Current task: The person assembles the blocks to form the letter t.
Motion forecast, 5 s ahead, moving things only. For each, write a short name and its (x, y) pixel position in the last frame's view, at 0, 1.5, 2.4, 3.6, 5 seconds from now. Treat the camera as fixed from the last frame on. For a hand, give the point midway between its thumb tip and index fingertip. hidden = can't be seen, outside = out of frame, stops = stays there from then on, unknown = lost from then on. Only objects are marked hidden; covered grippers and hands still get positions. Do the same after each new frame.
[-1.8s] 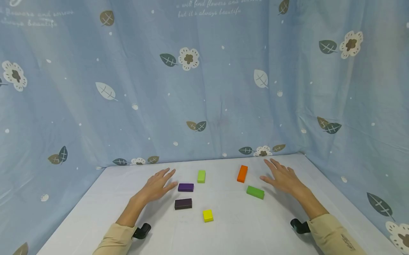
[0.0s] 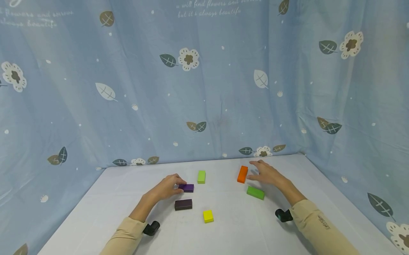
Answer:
long orange block: (243, 174) (242, 174) (242, 174) (239, 175) (232, 178)
right hand: (248, 171) (242, 176) (241, 175) (237, 176) (229, 179)

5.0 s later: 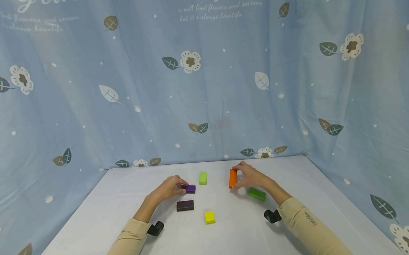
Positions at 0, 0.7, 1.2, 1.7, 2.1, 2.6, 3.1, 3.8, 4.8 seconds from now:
long orange block: (233, 178) (229, 182) (227, 183) (223, 186) (221, 188) (219, 191) (219, 194) stops
right hand: (231, 180) (227, 183) (224, 185) (220, 188) (218, 190) (216, 193) (216, 196) stops

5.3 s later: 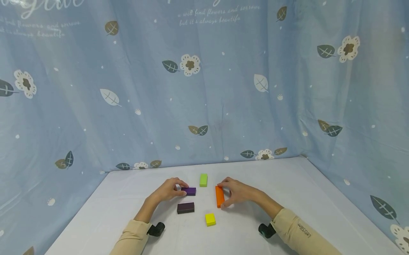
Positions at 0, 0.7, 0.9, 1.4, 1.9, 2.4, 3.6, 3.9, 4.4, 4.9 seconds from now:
purple block: (189, 191) (189, 191) (189, 191) (189, 191) (189, 191) (189, 192) (201, 190) (204, 190) (205, 188) (206, 184)
left hand: (185, 192) (185, 193) (185, 193) (185, 193) (184, 193) (185, 194) (197, 192) (199, 192) (202, 190) (203, 186)

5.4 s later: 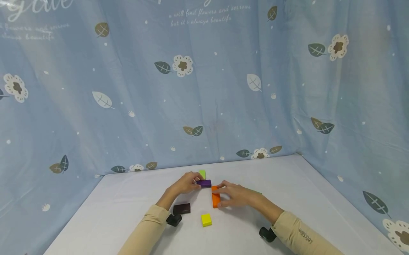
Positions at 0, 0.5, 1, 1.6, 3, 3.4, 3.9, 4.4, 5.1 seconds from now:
left hand: (200, 186) (203, 186) (204, 187) (204, 186) (208, 192) (211, 195) (211, 197) stops

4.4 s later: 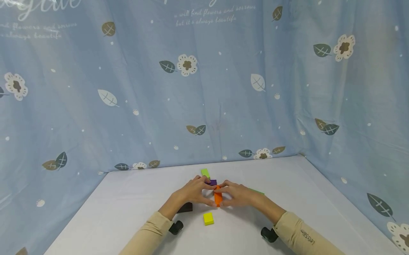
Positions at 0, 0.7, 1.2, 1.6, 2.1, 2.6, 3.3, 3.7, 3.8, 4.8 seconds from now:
right hand: (216, 201) (215, 201) (216, 201) (217, 194) (219, 182) (213, 176) (208, 174) (205, 173) stops

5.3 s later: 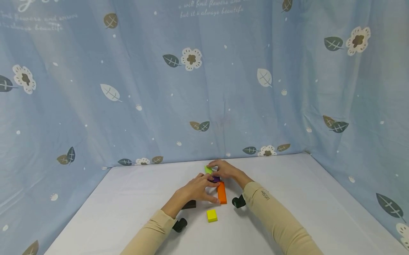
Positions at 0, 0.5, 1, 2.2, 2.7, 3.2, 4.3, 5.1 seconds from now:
light green block: (209, 170) (209, 170) (210, 170) (217, 170) (221, 169) (225, 170) (228, 176) (228, 177)
right hand: (207, 173) (207, 173) (208, 172) (215, 171) (218, 171) (222, 172) (225, 177) (228, 176)

